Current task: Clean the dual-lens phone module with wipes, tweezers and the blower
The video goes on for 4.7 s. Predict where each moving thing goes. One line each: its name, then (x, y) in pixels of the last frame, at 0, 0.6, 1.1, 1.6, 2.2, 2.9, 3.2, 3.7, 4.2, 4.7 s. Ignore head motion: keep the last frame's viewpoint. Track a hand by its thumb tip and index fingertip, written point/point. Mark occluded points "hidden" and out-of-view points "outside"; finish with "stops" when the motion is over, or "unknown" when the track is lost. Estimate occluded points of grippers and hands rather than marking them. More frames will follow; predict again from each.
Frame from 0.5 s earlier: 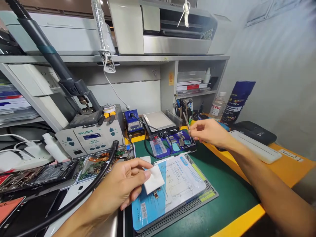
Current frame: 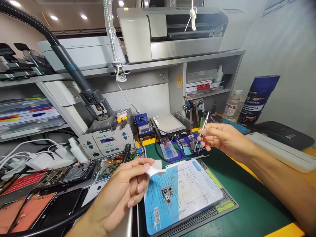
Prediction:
white square cleaning wipe: (156, 169) (154, 171) (167, 182) (168, 183) (169, 188) (166, 185) (166, 186) (166, 186) (165, 186) (169, 187)
metal tweezers: (202, 131) (201, 132) (201, 136) (197, 148) (196, 149) (181, 160) (176, 159) (184, 165) (188, 167) (187, 166)
left hand: (148, 165)/(153, 161) (152, 163)/(152, 175) (168, 168)/(162, 186) (168, 168)/(168, 183) (173, 175)/(172, 187) (168, 174)/(171, 183) (167, 174)/(169, 186) (166, 176)/(168, 187) (164, 177)/(166, 179) (168, 198)/(169, 197)
right hand: (199, 131)/(202, 137) (199, 133)/(201, 137) (198, 136)/(198, 139) (196, 151)/(197, 153) (194, 151)/(198, 153) (176, 169)/(182, 167) (174, 169)/(179, 167) (178, 176)/(180, 172) stops

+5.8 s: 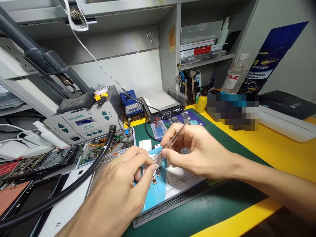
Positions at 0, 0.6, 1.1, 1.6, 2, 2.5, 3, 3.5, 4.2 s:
white square cleaning wipe: (155, 162) (152, 165) (154, 169) (153, 165) (153, 164) (153, 163) (153, 161) (150, 161) (150, 162)
left hand: (153, 166)/(153, 176) (150, 164)/(148, 154) (149, 169)/(156, 165) (151, 164)/(150, 173) (154, 164)/(152, 175) (152, 164)/(152, 174) (147, 171)/(152, 160) (148, 172)/(153, 156) (147, 172)/(153, 156)

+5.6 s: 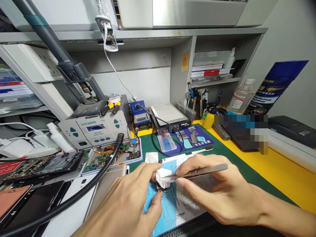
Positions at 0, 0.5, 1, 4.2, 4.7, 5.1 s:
metal tweezers: (195, 172) (193, 171) (191, 169) (187, 163) (190, 165) (189, 167)
right hand: (182, 180)/(179, 178) (180, 179)/(178, 177) (178, 176)/(177, 176) (183, 172)/(178, 169) (185, 174)/(179, 171) (185, 179)/(179, 174)

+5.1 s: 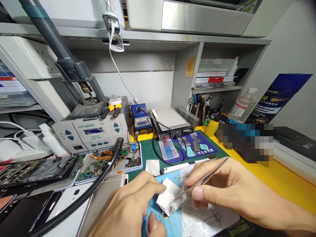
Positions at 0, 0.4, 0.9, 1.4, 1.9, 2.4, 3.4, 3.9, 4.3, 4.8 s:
white square cleaning wipe: (170, 196) (167, 192) (152, 185) (162, 215) (167, 220) (162, 184) (164, 192) (167, 198) stops
metal tweezers: (198, 184) (207, 182) (215, 175) (203, 182) (179, 165) (200, 160) (189, 165) (190, 167) (187, 168) (184, 168)
right hand: (195, 198)/(187, 190) (196, 194)/(187, 188) (212, 180)/(202, 177) (184, 220)/(185, 207) (178, 212)/(187, 206) (193, 126)/(192, 158) (180, 171)/(190, 171) (180, 174)/(188, 176) (177, 176)/(185, 177) (176, 177)/(180, 177)

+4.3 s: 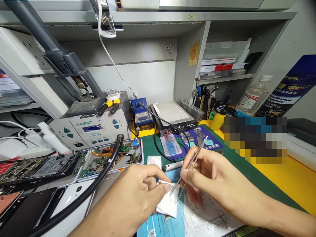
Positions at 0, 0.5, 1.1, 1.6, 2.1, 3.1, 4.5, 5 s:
metal tweezers: (190, 167) (186, 167) (183, 169) (186, 168) (189, 168) (181, 170) (182, 172) (181, 175)
left hand: (172, 184)/(172, 193) (172, 179)/(170, 187) (150, 216)/(164, 210) (163, 195)/(161, 207) (162, 194)/(162, 207) (162, 195)/(167, 204) (160, 210)/(167, 196) (160, 210)/(170, 192)
right hand: (179, 176)/(187, 177) (178, 176)/(182, 176) (175, 176)/(181, 174) (179, 170)/(185, 170) (178, 173)/(187, 174) (174, 184)/(177, 187) (174, 180)/(179, 183) (171, 182)/(179, 186)

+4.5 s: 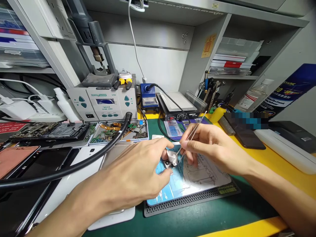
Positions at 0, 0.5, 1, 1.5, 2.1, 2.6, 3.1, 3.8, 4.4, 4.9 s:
left hand: (166, 167)/(173, 158) (166, 167)/(175, 156) (165, 166)/(171, 159) (166, 166)/(169, 160) (165, 166)/(167, 163) (165, 167)/(168, 161) (164, 166)/(165, 164) (164, 166)/(167, 162) (164, 165)/(168, 163) (164, 166)/(165, 164)
right hand: (182, 144)/(186, 146) (180, 144)/(186, 148) (179, 147)/(185, 156) (182, 151)/(182, 159) (182, 151)/(182, 159) (181, 150)/(184, 158) (181, 150)/(184, 158) (180, 151)/(186, 160) (181, 149)/(185, 158) (182, 148)/(185, 157)

